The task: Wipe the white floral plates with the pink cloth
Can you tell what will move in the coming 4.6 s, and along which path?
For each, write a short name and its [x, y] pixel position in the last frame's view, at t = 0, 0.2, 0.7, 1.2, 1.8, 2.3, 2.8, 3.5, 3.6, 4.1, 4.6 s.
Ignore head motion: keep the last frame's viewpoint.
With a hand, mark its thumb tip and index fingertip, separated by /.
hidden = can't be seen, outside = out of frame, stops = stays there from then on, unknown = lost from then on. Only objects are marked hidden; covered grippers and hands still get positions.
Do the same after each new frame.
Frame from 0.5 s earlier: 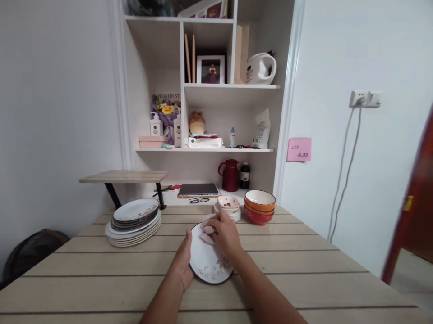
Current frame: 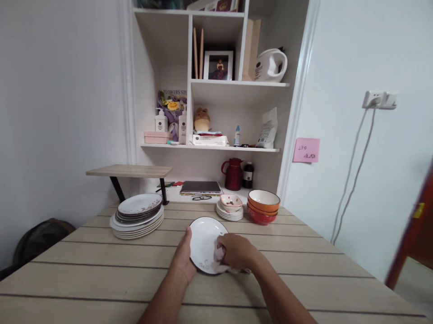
white floral plate with dark rim: [208, 245] [209, 244] [215, 250] [212, 244] [211, 246] [212, 248] [210, 249] [217, 256] [216, 255] [209, 248] [216, 254]
pink cloth: [220, 257] [208, 263] [214, 227] [204, 262] [221, 236] [195, 251] [220, 237] [199, 240] [205, 234] [221, 255] [201, 237]
left hand: [194, 228]/[203, 228] [191, 226]/[206, 229] [196, 226]/[208, 228] [189, 226]/[208, 229] [189, 226]/[207, 229] [189, 226]/[207, 231] [188, 225]/[207, 230] [195, 225]/[211, 231] [196, 225]/[211, 230] [191, 226]/[206, 229] [194, 224]/[210, 229]
right hand: [226, 260]/[220, 250] [213, 264]/[206, 255] [219, 229]/[215, 222] [211, 263]/[202, 254] [228, 237]/[221, 227] [202, 252]/[195, 240] [226, 240]/[221, 229] [205, 241]/[198, 233] [210, 234]/[204, 226] [228, 259]/[223, 250] [205, 239]/[200, 230]

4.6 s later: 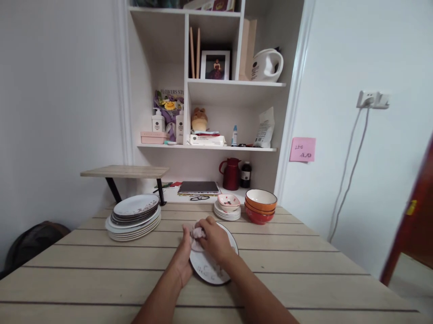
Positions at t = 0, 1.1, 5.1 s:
pink cloth: [198, 238] [202, 232] [213, 247]
right hand: [202, 239]/[197, 230] [209, 235]/[204, 226] [221, 244]/[219, 237]

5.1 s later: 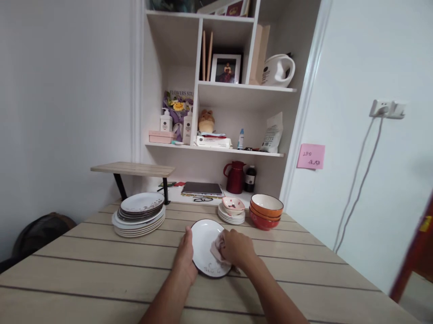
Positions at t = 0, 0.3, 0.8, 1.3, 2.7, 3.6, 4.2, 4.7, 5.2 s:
pink cloth: [217, 249] [216, 262] [198, 249] [218, 247] [223, 230] [223, 231] [221, 232] stops
right hand: [226, 247]/[224, 240] [223, 261]/[218, 254] [205, 250]/[196, 240] [226, 249]/[220, 239] [225, 236]/[223, 219] [226, 238]/[219, 222] [229, 243]/[217, 223] stops

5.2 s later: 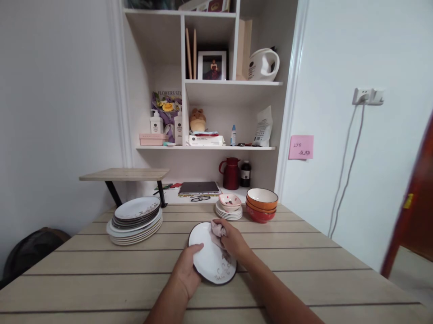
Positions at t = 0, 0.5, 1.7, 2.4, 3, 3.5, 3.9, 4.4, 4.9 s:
white floral plate with dark rim: [212, 253] [204, 249] [202, 249] [202, 248] [203, 246] [204, 246] [204, 247] [202, 247] [211, 246]
pink cloth: [217, 232] [223, 213] [201, 243] [203, 241] [203, 238] [208, 234] [213, 243] [209, 259] [195, 237]
left hand: [207, 245]/[211, 240] [200, 249]/[198, 239] [200, 249]/[201, 237] [201, 247]/[203, 235] [201, 247]/[204, 235] [200, 248]/[203, 236] [200, 244]/[201, 236] [196, 234]/[203, 233] [191, 229]/[205, 227]
right hand: [227, 242]/[214, 223] [230, 226]/[224, 207] [214, 254]/[197, 237] [213, 252]/[200, 239] [212, 248]/[199, 235] [217, 240]/[206, 227] [223, 251]/[215, 240] [218, 269]/[208, 255] [202, 244]/[193, 235]

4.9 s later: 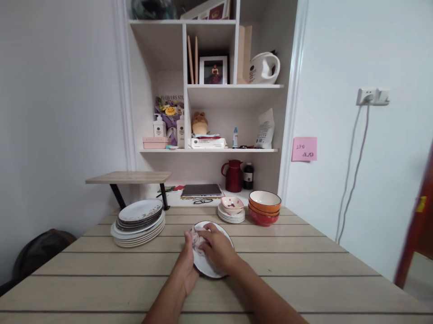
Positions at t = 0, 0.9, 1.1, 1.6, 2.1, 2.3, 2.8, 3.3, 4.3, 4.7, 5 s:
pink cloth: [198, 240] [201, 253] [204, 230] [220, 244] [216, 233] [207, 229] [200, 254] [224, 249] [199, 239] [205, 258] [222, 256]
right hand: [204, 247]/[196, 238] [209, 256]/[202, 247] [208, 233]/[207, 229] [229, 248]/[218, 237] [224, 235]/[215, 225] [213, 233]/[207, 224] [206, 275]/[202, 269] [231, 258]/[226, 257] [203, 249]/[197, 236] [218, 272]/[208, 259] [237, 254]/[229, 253]

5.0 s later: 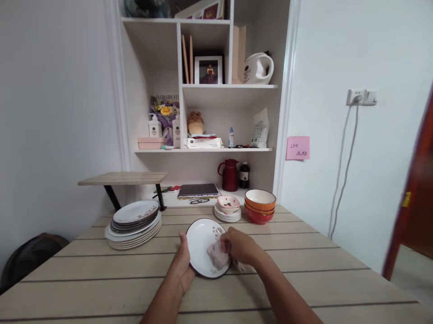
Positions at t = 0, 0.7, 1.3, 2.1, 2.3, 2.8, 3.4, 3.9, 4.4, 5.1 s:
pink cloth: [219, 255] [209, 232] [199, 227] [216, 252] [203, 263] [204, 230] [200, 243] [195, 233] [218, 245] [201, 226]
right hand: [232, 252]/[225, 251] [205, 240]/[207, 229] [201, 240]/[194, 234] [223, 261]/[218, 254] [215, 273]/[208, 267] [209, 227]/[208, 221] [203, 255]/[198, 242] [203, 244]/[193, 235] [226, 251]/[219, 247] [207, 234]/[201, 227]

